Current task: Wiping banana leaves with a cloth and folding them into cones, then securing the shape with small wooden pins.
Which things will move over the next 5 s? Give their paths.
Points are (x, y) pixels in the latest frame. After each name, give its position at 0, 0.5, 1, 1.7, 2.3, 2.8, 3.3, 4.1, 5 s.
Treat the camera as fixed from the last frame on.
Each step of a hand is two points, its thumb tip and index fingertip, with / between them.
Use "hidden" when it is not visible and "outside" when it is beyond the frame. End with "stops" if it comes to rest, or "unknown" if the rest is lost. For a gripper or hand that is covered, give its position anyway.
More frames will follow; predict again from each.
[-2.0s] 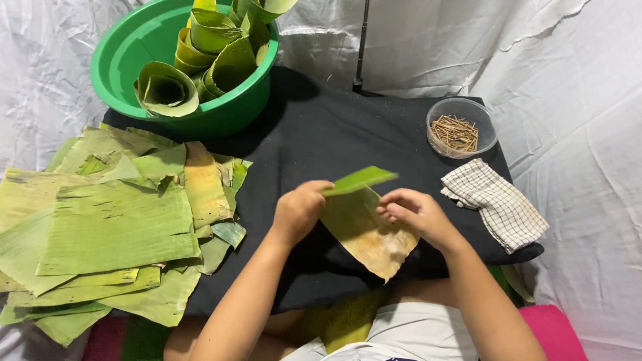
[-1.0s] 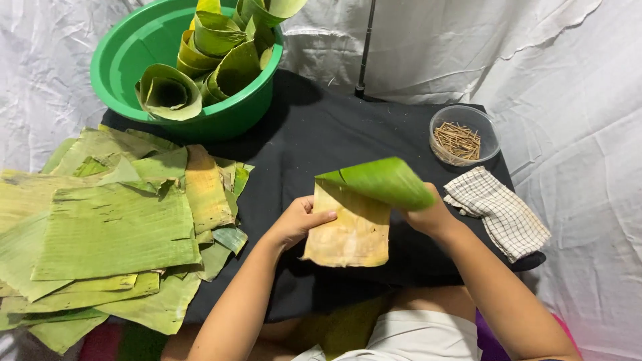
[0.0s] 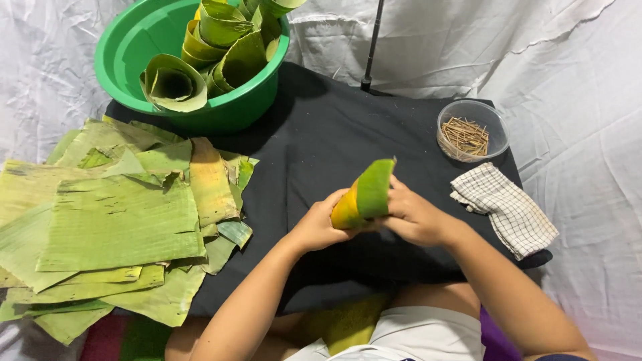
green and yellow banana leaf strip: (363, 197) (359, 206) (359, 207) (370, 190) (370, 195) (372, 197) (365, 201) (379, 188) (380, 193)
left hand: (356, 237)/(356, 192) (345, 204)/(361, 213) (358, 240)/(358, 233) (337, 189)/(323, 236) (359, 225)/(362, 211) (351, 206)/(363, 216) (345, 200)/(364, 217) (345, 193)/(363, 207) (360, 216)/(366, 186)
right hand: (378, 221)/(375, 229) (367, 216)/(362, 196) (368, 190)/(359, 197) (371, 220)/(373, 197) (379, 196)/(368, 205) (392, 187)/(380, 193) (389, 196)/(373, 195) (387, 215)/(392, 166) (404, 190)/(390, 164)

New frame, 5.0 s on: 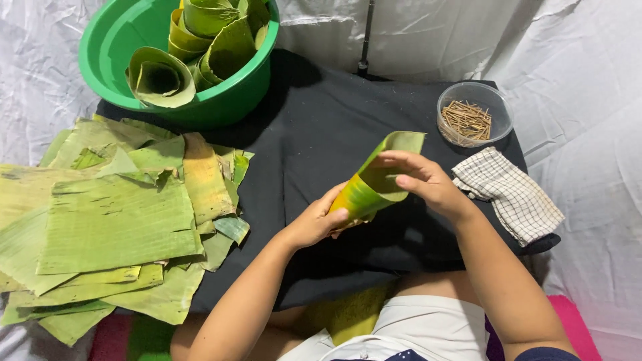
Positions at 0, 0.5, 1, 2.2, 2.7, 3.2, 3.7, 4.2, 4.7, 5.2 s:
green and yellow banana leaf strip: (371, 185) (369, 197) (377, 200) (375, 215) (366, 190) (363, 153) (360, 191) (350, 176) (347, 190) (358, 189)
left hand: (352, 209)/(358, 178) (341, 229)/(349, 172) (350, 221)/(346, 176) (334, 192)/(343, 179) (320, 192)/(328, 189) (362, 202)/(375, 181) (362, 238)/(357, 198) (343, 219)/(344, 207) (339, 214)/(351, 212) (356, 221)/(350, 187)
right hand: (395, 180)/(380, 154) (411, 169)/(401, 163) (394, 179)/(405, 154) (381, 202)/(381, 202) (374, 235)/(378, 218) (373, 200)/(383, 215) (352, 234)/(356, 227) (381, 210)/(374, 177) (380, 205)/(377, 198) (378, 190)/(379, 183)

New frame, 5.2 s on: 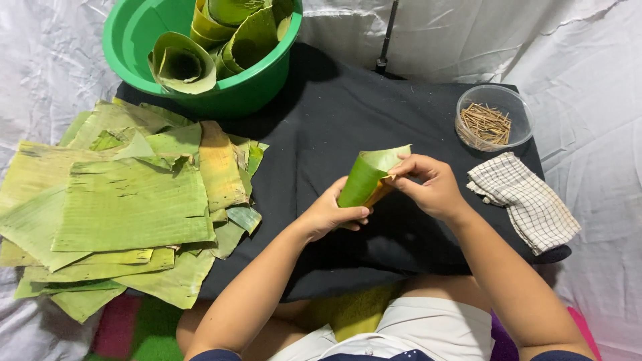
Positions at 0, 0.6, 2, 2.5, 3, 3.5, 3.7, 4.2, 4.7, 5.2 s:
green and yellow banana leaf strip: (369, 180) (370, 188) (379, 197) (365, 183) (365, 191) (366, 191) (376, 189) (386, 204) (381, 188) (354, 195)
left hand: (365, 213)/(361, 179) (356, 180)/(369, 175) (339, 204)/(355, 203) (343, 190)/(338, 169) (342, 201)/(327, 158) (340, 199)/(341, 180) (338, 197)/(335, 186) (351, 201)/(344, 197) (340, 193)/(345, 188) (354, 188)/(345, 173)
right hand: (390, 182)/(391, 175) (391, 173)/(390, 169) (414, 163)/(409, 166) (380, 239)/(372, 192) (360, 249)/(347, 262) (385, 222)/(380, 210) (399, 205)/(396, 187) (399, 196)/(395, 183) (406, 175)/(405, 160) (374, 236)/(357, 223)

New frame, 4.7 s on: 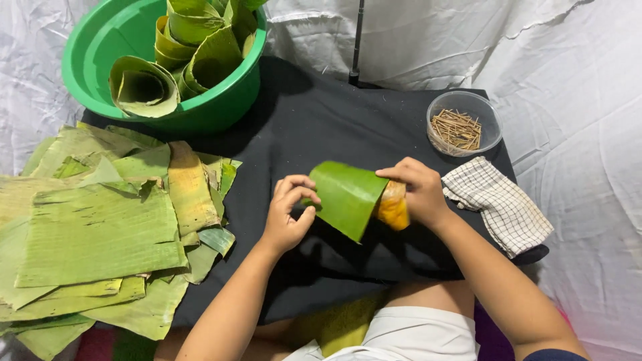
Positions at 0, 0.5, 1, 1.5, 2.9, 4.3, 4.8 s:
green and yellow banana leaf strip: (356, 201) (325, 212) (311, 238) (315, 248) (315, 253) (332, 271) (331, 258)
left hand: (315, 209)/(320, 203) (326, 204)/(318, 188) (301, 220)/(286, 200) (279, 214)/(272, 209) (247, 225)/(266, 218) (291, 215)/(283, 199) (303, 223)/(300, 204)
right hand: (381, 186)/(378, 172) (344, 255)/(328, 241) (323, 262)/(328, 259) (339, 263)/(351, 259) (374, 263)/(358, 239) (342, 254)/(327, 241) (352, 243)/(337, 224)

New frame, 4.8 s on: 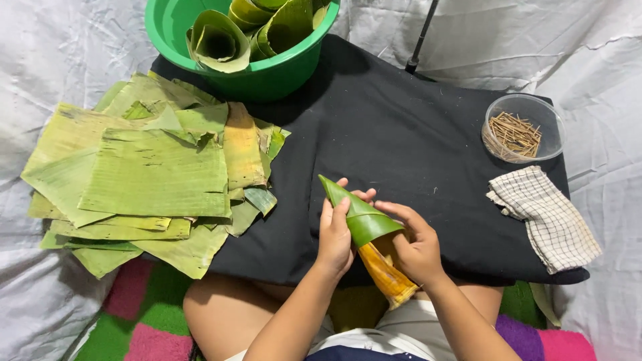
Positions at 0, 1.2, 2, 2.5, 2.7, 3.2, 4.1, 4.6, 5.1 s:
green and yellow banana leaf strip: (369, 236) (353, 208) (260, 174) (189, 162) (202, 144) (186, 124) (133, 109) (205, 145) (205, 145)
wide green banana leaf with split end: (193, 252) (193, 252) (193, 252) (193, 252) (193, 252) (193, 252) (200, 178) (274, 194) (337, 183)
stack of banana leaf pieces: (154, 172) (154, 172) (154, 172) (154, 172) (154, 172) (155, 158) (103, 143) (183, 178) (183, 178)
left hand: (345, 198)/(343, 181) (330, 201)/(308, 181) (135, 244)/(146, 175) (117, 175)/(131, 151) (180, 178)/(157, 155) (220, 196)/(213, 171) (121, 153)/(117, 179) (259, 239)/(253, 186) (287, 200)/(308, 191)
right hand: (390, 227)/(380, 204) (385, 249)/(387, 220) (318, 195)/(294, 162) (263, 163)/(236, 137) (275, 147)/(270, 118) (239, 156)/(232, 130) (240, 193)/(231, 178) (313, 148)/(307, 139) (390, 163)/(379, 141)

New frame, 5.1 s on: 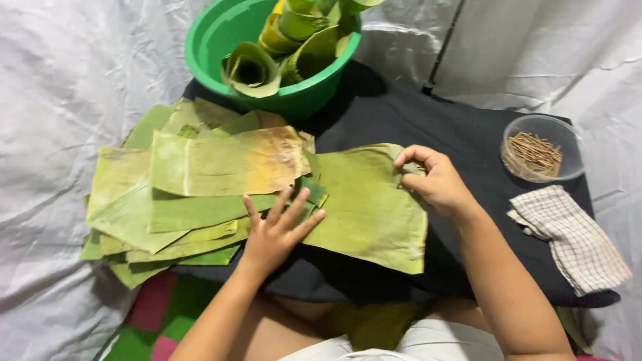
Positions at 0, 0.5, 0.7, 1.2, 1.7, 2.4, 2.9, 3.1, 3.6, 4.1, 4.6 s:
wide green banana leaf with split end: (356, 206) (448, 214) (448, 214) (448, 214) (448, 214) (455, 209) (487, 214) (466, 221) (462, 216) stops
white checkered cloth: (569, 236) (569, 236) (580, 234) (447, 208) (514, 206) outside outside outside (612, 235) (405, 216) (545, 209)
left hand: (303, 221)/(325, 212) (356, 229)/(353, 211) (350, 234)/(352, 204) (352, 243)/(340, 212) (345, 245)/(338, 215) (341, 224)/(349, 218) (352, 166)/(339, 156) (352, 194)/(352, 189) (348, 237)/(345, 203) (346, 239)/(338, 211) (341, 240)/(338, 206)
right hand: (405, 185)/(393, 164) (529, 220)/(531, 196) (546, 236)/(544, 217) (395, 199)/(391, 207) (434, 197)/(437, 177) (476, 262)/(482, 216) (542, 167)/(551, 166) (506, 184)/(516, 173) (566, 223)/(572, 212) (349, 217)/(348, 189) (447, 200)/(458, 178)

